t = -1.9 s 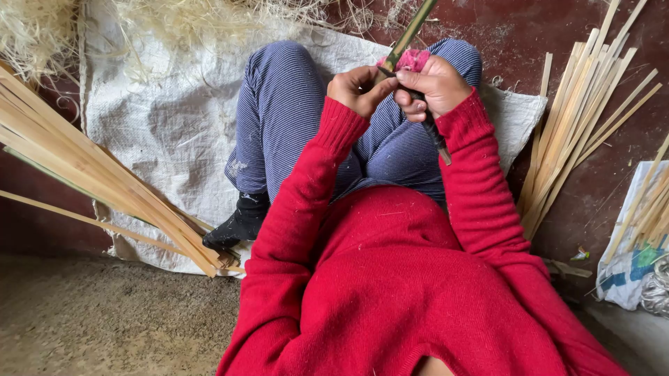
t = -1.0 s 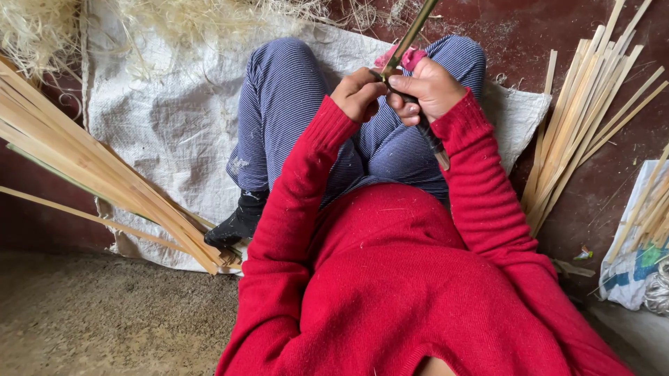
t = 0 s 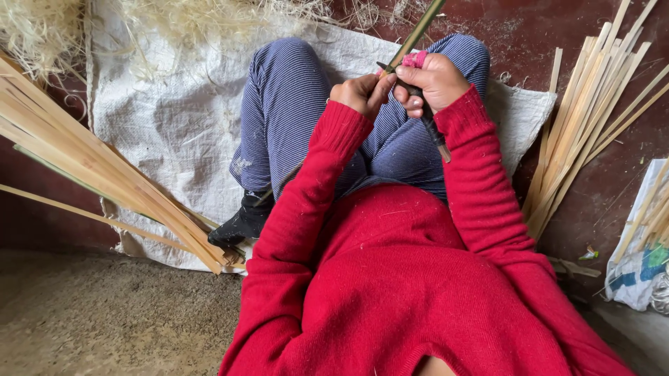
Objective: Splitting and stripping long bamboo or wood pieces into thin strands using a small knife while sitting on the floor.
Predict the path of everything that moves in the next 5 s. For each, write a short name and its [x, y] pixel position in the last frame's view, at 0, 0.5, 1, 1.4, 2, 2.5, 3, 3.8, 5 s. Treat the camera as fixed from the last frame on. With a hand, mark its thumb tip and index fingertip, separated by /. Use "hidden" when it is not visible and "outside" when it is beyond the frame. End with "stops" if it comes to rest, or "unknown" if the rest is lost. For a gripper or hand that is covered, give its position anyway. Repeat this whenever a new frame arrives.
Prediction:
small dark-handled knife: [422, 111] [415, 117] [420, 112] [424, 108] [462, 69] [464, 71] [461, 83] [420, 121] [459, 84]
long thin bamboo strip: [373, 89] [371, 90] [372, 89] [374, 85] [374, 108] [372, 108] [367, 110] [366, 104] [361, 134]
left hand: [393, 79]/[375, 102] [373, 80]/[378, 94] [388, 78]/[381, 91] [392, 77]/[373, 97] [369, 124]/[371, 138] [367, 109]/[377, 122] [365, 116]/[365, 112] [379, 96]/[383, 101] [377, 121]/[379, 132]
right hand: [394, 71]/[394, 80] [386, 79]/[377, 60] [389, 73]/[382, 68] [394, 70]/[392, 76] [446, 22]/[428, 13] [452, 22]/[453, 22] [449, 35]/[431, 17] [393, 83]/[392, 88] [446, 43]/[431, 28]

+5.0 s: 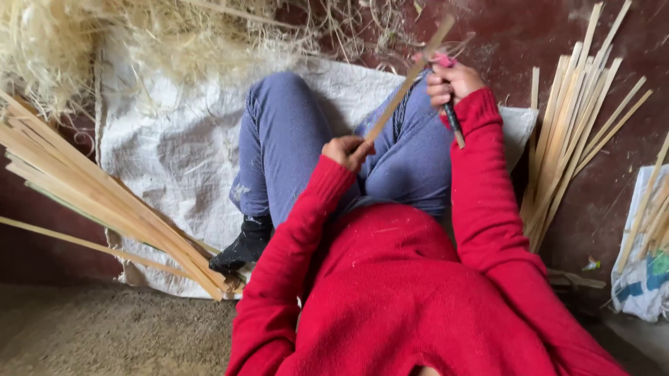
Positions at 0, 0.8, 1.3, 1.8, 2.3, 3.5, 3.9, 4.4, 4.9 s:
small dark-handled knife: [447, 104] [422, 134] [410, 136] [412, 129] [444, 113] [453, 123] [454, 121] [449, 123] hidden
long thin bamboo strip: [356, 156] [371, 122] [369, 119] [362, 134] [344, 168] [391, 128] [359, 177] [340, 213] [330, 164]
left hand: [371, 142]/[373, 153] [382, 114]/[387, 119] [381, 109]/[375, 121] [371, 127]/[370, 147] [360, 153]/[358, 177] [405, 118]/[404, 129] [369, 170]/[371, 171] [344, 212]/[346, 212] [328, 173]/[331, 172]
right hand: [432, 68]/[417, 55] [396, 100]/[397, 99] [382, 109]/[384, 92] [385, 102]/[394, 91] [425, 78]/[418, 70] [433, 90]/[439, 87] [435, 90]/[435, 80] [428, 95]/[416, 79] [406, 61]/[418, 41]

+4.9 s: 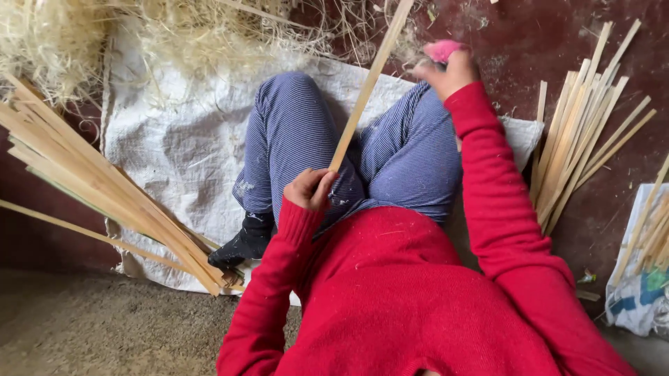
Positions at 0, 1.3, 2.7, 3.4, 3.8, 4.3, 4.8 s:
small dark-handled knife: hidden [464, 72] [430, 128] [440, 125] [478, 91] [471, 91] [392, 151]
long thin bamboo strip: [334, 167] [344, 162] [343, 109] [374, 136] [358, 167] [338, 144] [351, 131]
left hand: [333, 176]/[336, 176] [338, 168]/[337, 167] [352, 98]/[352, 82] [378, 135]/[384, 119] [358, 169]/[364, 153] [339, 143]/[345, 144] [359, 125]/[356, 127]
right hand: [416, 70]/[428, 50] [465, 16]/[479, 13] [416, 85]/[403, 53] [430, 80]/[414, 69] [484, 39]/[475, 33] [465, 40]/[461, 39] [363, 120]/[360, 109]

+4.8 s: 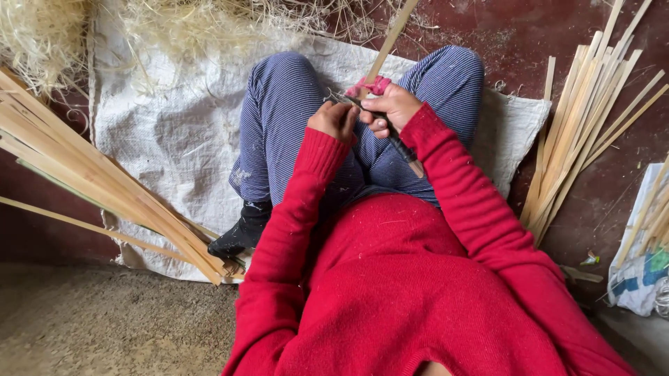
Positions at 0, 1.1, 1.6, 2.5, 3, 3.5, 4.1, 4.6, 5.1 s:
small dark-handled knife: [391, 135] [472, 73] [407, 127] [432, 97] [431, 136] [433, 129] [430, 126] [461, 107] [446, 110]
long thin bamboo strip: [348, 115] [314, 172] [351, 109] [347, 147] [405, 120] [411, 114] [373, 112] [388, 126] [407, 93]
left hand: [356, 108]/[353, 111] [318, 168]/[319, 171] [359, 104]/[357, 108] [351, 144]/[353, 146] [378, 100]/[358, 55] [379, 86]/[357, 66] [381, 107]/[381, 109] [397, 121]/[397, 131] [420, 84]/[420, 94]
right hand: [360, 103]/[357, 91] [460, 19]/[451, 21] [378, 90]/[378, 89] [410, 47]/[421, 51] [433, 72]/[379, 65] [423, 83]/[398, 71] [406, 85]/[404, 79] [448, 68]/[452, 65] [433, 73]/[425, 57]

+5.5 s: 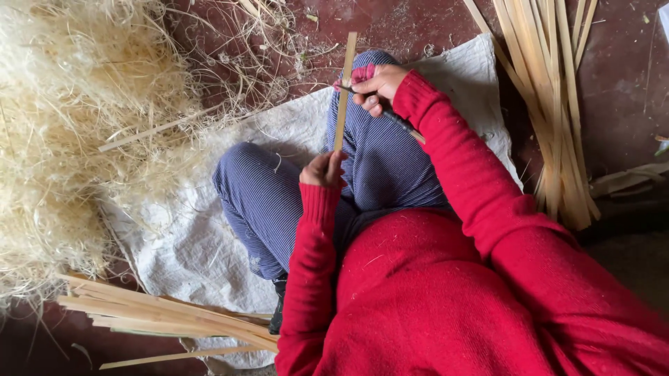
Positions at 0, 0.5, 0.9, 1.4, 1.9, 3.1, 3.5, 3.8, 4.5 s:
small dark-handled knife: [384, 110] [391, 106] [389, 109] [389, 115] [394, 97] [388, 99] [391, 100] [386, 105] [397, 95]
long thin bamboo strip: [336, 162] [334, 187] [345, 105] [341, 155] [333, 198] [344, 107] [334, 160] [332, 186] [340, 133]
left hand: [339, 151]/[347, 157] [337, 179]/[338, 186] [354, 94]/[350, 96] [347, 146]/[350, 151] [334, 193]/[342, 197] [348, 101]/[351, 108] [346, 154]/[342, 156] [335, 181]/[337, 180] [344, 123]/[350, 126]
right hand: [352, 91]/[348, 85] [356, 79]/[343, 72] [353, 89]/[354, 74] [355, 93]/[358, 90] [365, 66]/[350, 64] [355, 76]/[349, 77] [357, 76]/[364, 75] [350, 84]/[354, 79] [366, 70]/[359, 74]

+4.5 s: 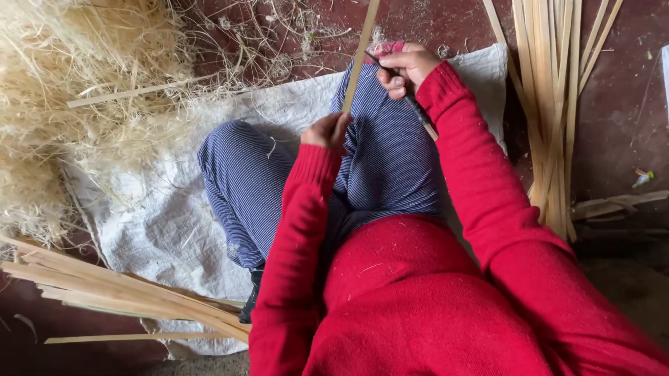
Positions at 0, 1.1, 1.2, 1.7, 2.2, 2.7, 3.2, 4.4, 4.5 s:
small dark-handled knife: [407, 95] [403, 104] [404, 105] [411, 101] [404, 111] [425, 137] [428, 109] [415, 115] [416, 113]
long thin bamboo strip: [342, 125] [339, 175] [340, 178] [318, 187] [358, 166] [405, 142] [403, 97] [361, 129] [354, 144]
left hand: [348, 115]/[353, 119] [344, 164]/[346, 165] [344, 173]/[345, 177] [323, 184]/[325, 182] unknown
right hand: [379, 63]/[371, 66] [368, 78]/[365, 70] [370, 79]/[365, 72] [384, 54]/[382, 62] [408, 35]/[356, 47] [412, 70]/[409, 119] [412, 42]/[384, 61] [385, 82]/[376, 75] [386, 80]/[377, 75]

